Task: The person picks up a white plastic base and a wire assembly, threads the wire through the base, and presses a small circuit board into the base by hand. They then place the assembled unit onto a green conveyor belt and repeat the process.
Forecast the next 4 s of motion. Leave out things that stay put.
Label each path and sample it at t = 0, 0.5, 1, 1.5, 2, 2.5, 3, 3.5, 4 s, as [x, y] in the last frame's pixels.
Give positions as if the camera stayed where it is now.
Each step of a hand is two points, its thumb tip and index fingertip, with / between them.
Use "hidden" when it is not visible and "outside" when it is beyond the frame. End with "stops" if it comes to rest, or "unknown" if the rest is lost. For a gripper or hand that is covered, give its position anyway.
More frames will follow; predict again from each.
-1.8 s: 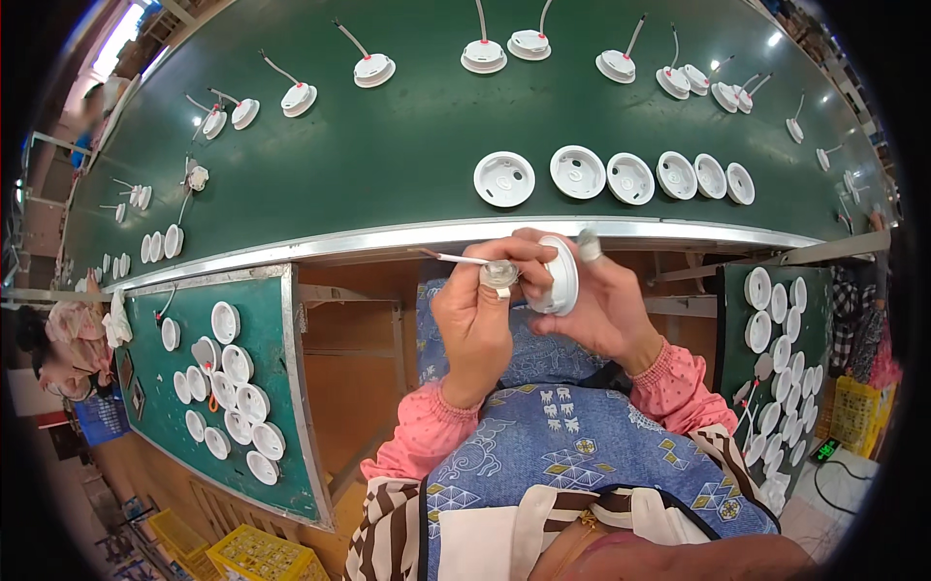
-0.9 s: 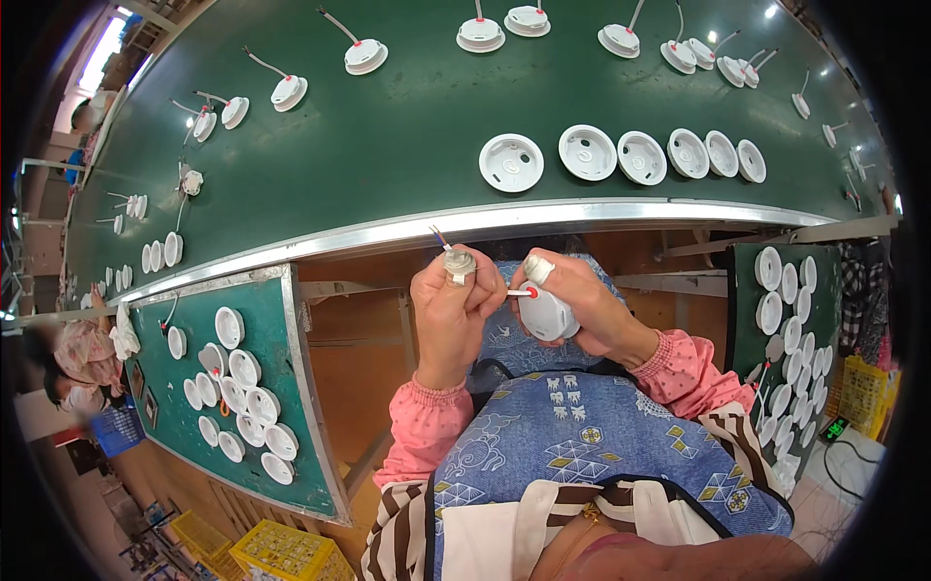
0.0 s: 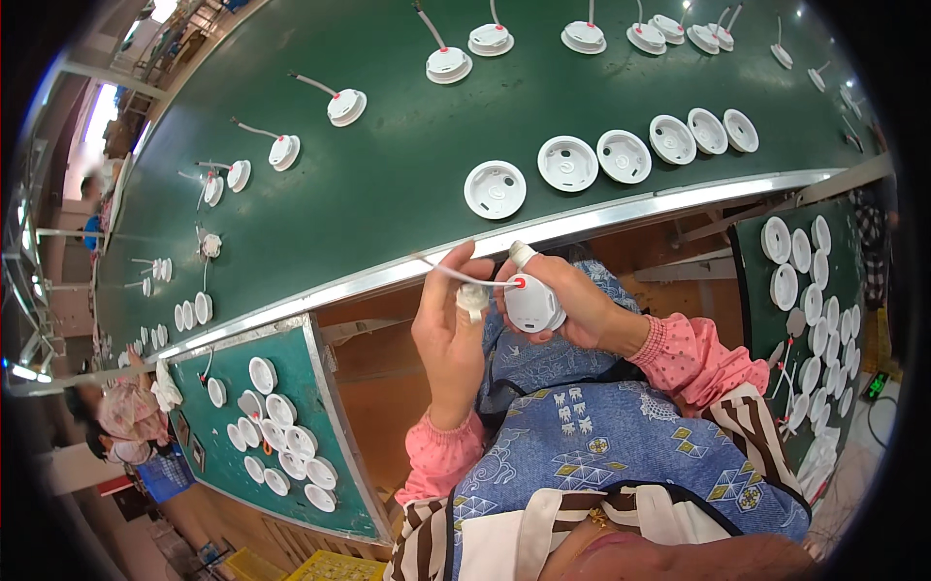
white round base with fitted wire: [532, 302] [502, 266] [523, 290] [546, 274] [536, 273] [517, 239] [422, 55] [425, 67] [425, 67]
circuit board with white wire: [211, 244] [211, 244] [211, 244] [211, 244] [211, 244] [211, 244] [211, 244] [223, 236] [250, 180]
left hand: [479, 290]/[480, 256] [462, 285]/[481, 265] [461, 283]/[462, 307] [485, 278]/[495, 271] [480, 273]/[495, 262] [445, 223]/[465, 216] [409, 62]/[402, 68] [231, 255]/[223, 257] [250, 223]/[258, 222]
right hand: [518, 249]/[502, 288] [500, 254]/[497, 255] [512, 268]/[494, 282] [541, 316]/[516, 237] [530, 319]/[516, 246] [558, 282]/[513, 199] [599, 236]/[570, 224] [537, 256]/[522, 254] [517, 269]/[507, 266]

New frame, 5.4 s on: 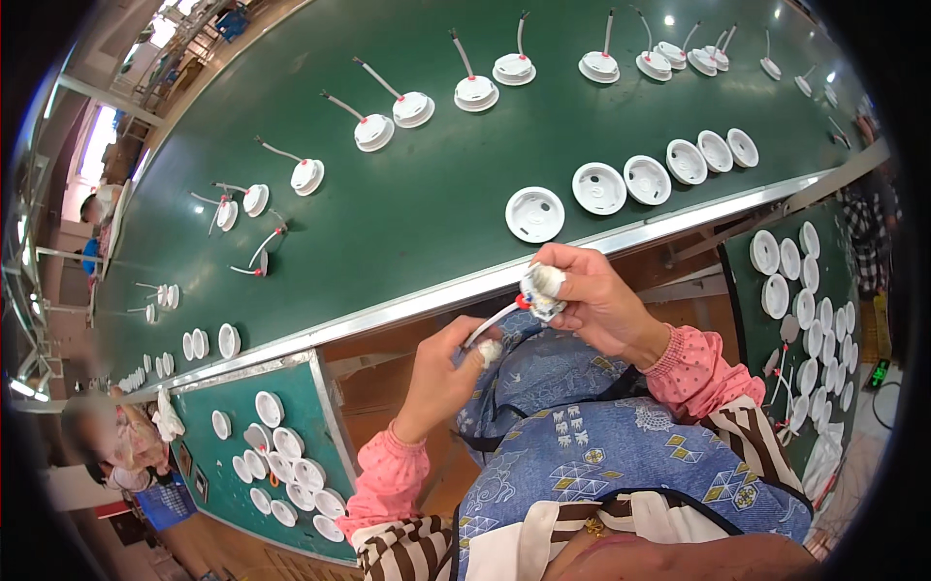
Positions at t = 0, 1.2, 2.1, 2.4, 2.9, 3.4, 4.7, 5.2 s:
white round plastic base: [269, 408] [270, 407] [380, 237] [414, 224] [452, 235] [480, 248] [530, 273] [549, 285]
circuit board with white wire: [543, 292] [611, 248] [615, 239] [613, 231] [618, 212] [554, 248] [540, 277] [563, 283]
left hand: [494, 344]/[500, 337] [292, 418]/[251, 395] [412, 255]/[357, 254] [381, 272]/[353, 241] [467, 266]/[434, 212] [493, 284]/[453, 223] [538, 296]/[509, 245] [530, 319]/[491, 251]
right hand: [545, 275]/[535, 282] [627, 229]/[613, 224] [631, 223]/[613, 214] [630, 224]/[610, 212] [633, 206]/[621, 197] [570, 255]/[559, 241] [540, 289]/[540, 275] [558, 295]/[557, 283]

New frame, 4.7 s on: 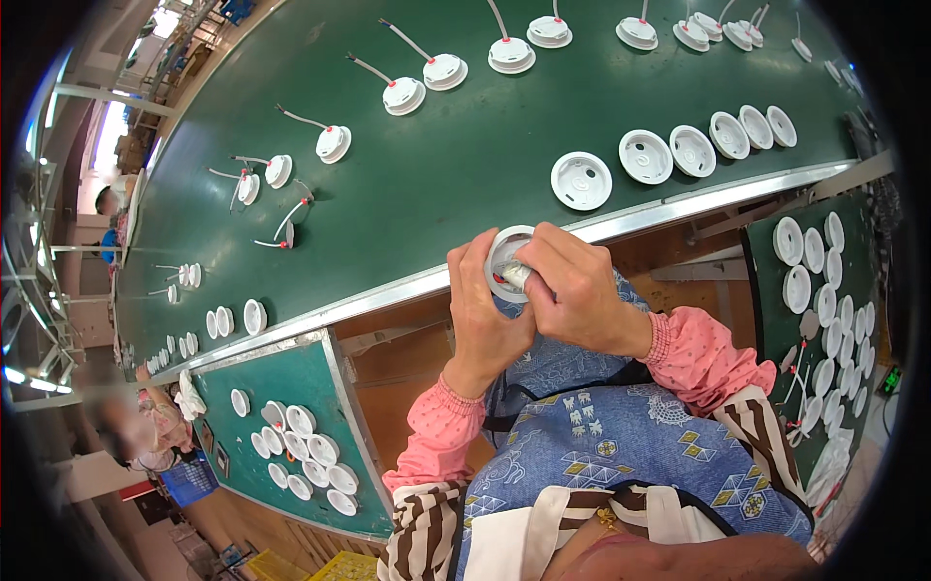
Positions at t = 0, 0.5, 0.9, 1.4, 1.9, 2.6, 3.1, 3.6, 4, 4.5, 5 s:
white round plastic base: [518, 263] [537, 276] [545, 281] [549, 303] [531, 299] [541, 306] [524, 297] [496, 308] [496, 302] [489, 302] [504, 309]
circuit board with white wire: [519, 273] [538, 280] [545, 286] [561, 304] [555, 293] [555, 310] [546, 287] [507, 309] [506, 304] [494, 295] [507, 301]
left hand: [533, 283]/[497, 232] [522, 308]/[483, 236] [520, 304]/[530, 300] [521, 327]/[536, 320] [526, 325]/[539, 322] [535, 328]/[553, 320] [515, 328]/[533, 323] [502, 336]/[477, 280] [508, 327]/[477, 280] [494, 306]/[483, 280] [502, 308]/[500, 282]
right hand: [532, 277]/[530, 264] [552, 283]/[550, 271] [562, 288]/[560, 277] [551, 338]/[516, 287] [533, 324]/[509, 275] [525, 298]/[529, 297] [522, 319]/[507, 276] [528, 332]/[465, 291] [540, 297]/[525, 287] [524, 290]/[521, 275] [527, 294]/[512, 277]

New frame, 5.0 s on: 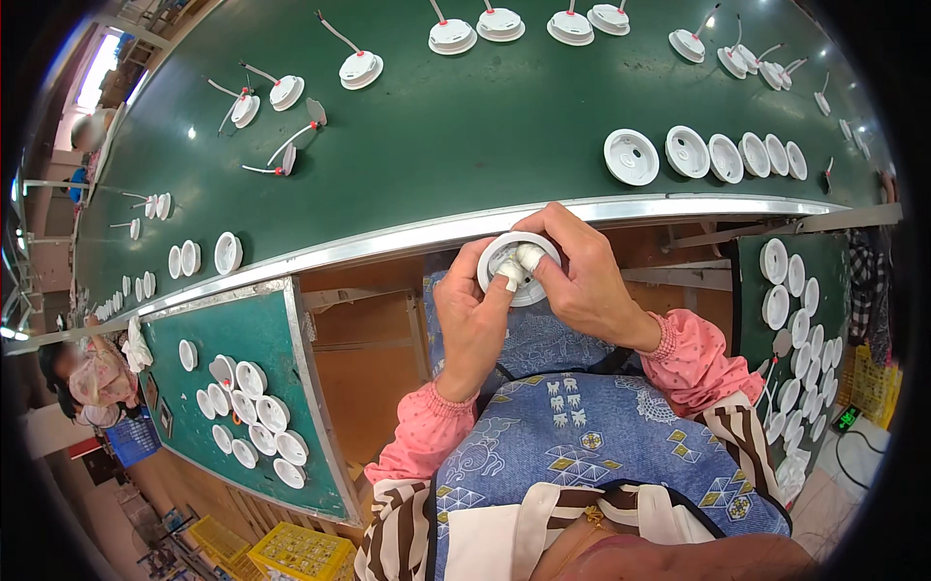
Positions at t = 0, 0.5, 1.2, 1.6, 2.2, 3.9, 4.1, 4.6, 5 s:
white round plastic base: [519, 269] [520, 261] [514, 250] [510, 282] [499, 270] [546, 258] [537, 261] [534, 262] [553, 278]
circuit board with white wire: [516, 264] [517, 260] [508, 249] [506, 277] [495, 264] hidden hidden hidden hidden
left hand: [509, 272]/[510, 244] [500, 264]/[484, 229] [501, 287]/[470, 230] [486, 289]/[488, 239] [482, 270]/[484, 229] [499, 260]/[510, 239] [471, 257]/[491, 236] [447, 229]/[468, 181] [444, 214]/[469, 240]
right hand: [541, 259]/[529, 239] [536, 253]/[532, 232] [526, 244]/[525, 228] [528, 274]/[518, 255] [508, 258]/[507, 247] [534, 220]/[518, 226] [537, 218]/[512, 237] [523, 196]/[503, 235] [538, 228]/[515, 257]

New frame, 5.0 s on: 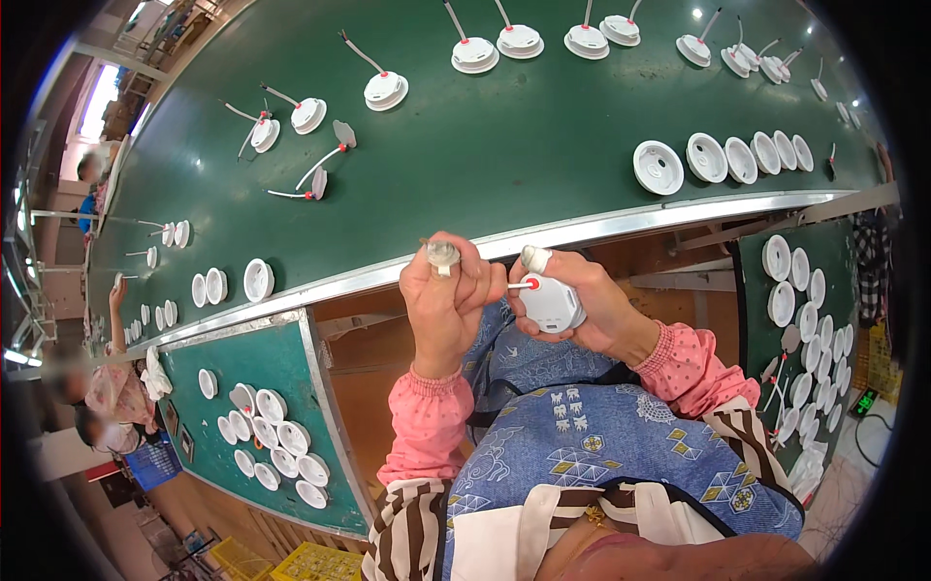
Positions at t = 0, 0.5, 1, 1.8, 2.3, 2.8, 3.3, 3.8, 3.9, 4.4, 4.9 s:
white round plastic base: [551, 302] [545, 292] [525, 308] [511, 299] [502, 293] [477, 163] [434, 68] [449, 63] stops
circuit board with white wire: [345, 134] [345, 134] [345, 134] [345, 134] [345, 134] [357, 110] [364, 98] [369, 90] [351, 52] [526, 259] [539, 283]
left hand: [446, 247]/[471, 270] [497, 266]/[518, 279] [449, 227]/[474, 251] [515, 291]/[533, 301] [403, 243]/[435, 265] [401, 75]/[424, 94] [405, 85]/[397, 76] [359, 114]/[363, 104] [344, 83]/[349, 74] [502, 281]/[507, 273] [501, 296]/[522, 296]
right hand: [536, 253]/[517, 282] [525, 242]/[510, 277] [504, 261]/[498, 295] [491, 235]/[475, 267] [483, 232]/[469, 274] [543, 223]/[488, 256] [572, 261]/[547, 283] [551, 278]/[534, 291] [560, 281]/[545, 292] [546, 249]/[521, 242] [539, 280]/[528, 280]

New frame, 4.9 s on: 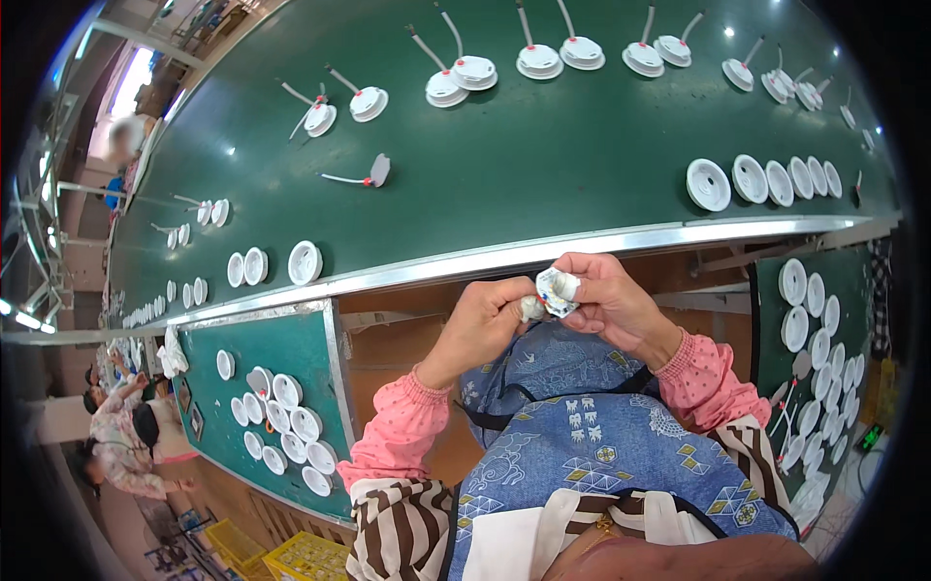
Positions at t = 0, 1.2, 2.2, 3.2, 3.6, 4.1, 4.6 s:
circuit board with white wire: [557, 290] [609, 231] [605, 216] [574, 256] [556, 260] stops
white round plastic base: [304, 263] [310, 257] [480, 229] [537, 247] [558, 252] [567, 255] [571, 255]
left hand: [521, 301]/[541, 302] [322, 272]/[302, 236] [494, 257]/[461, 198] [534, 281]/[534, 206] [558, 280]/[553, 209] [564, 283]/[555, 219] [555, 291]/[541, 210]
right hand: [558, 288]/[548, 287] [618, 231]/[598, 226] [613, 201]/[603, 197] [581, 260]/[578, 250] [576, 267]/[574, 248] stops

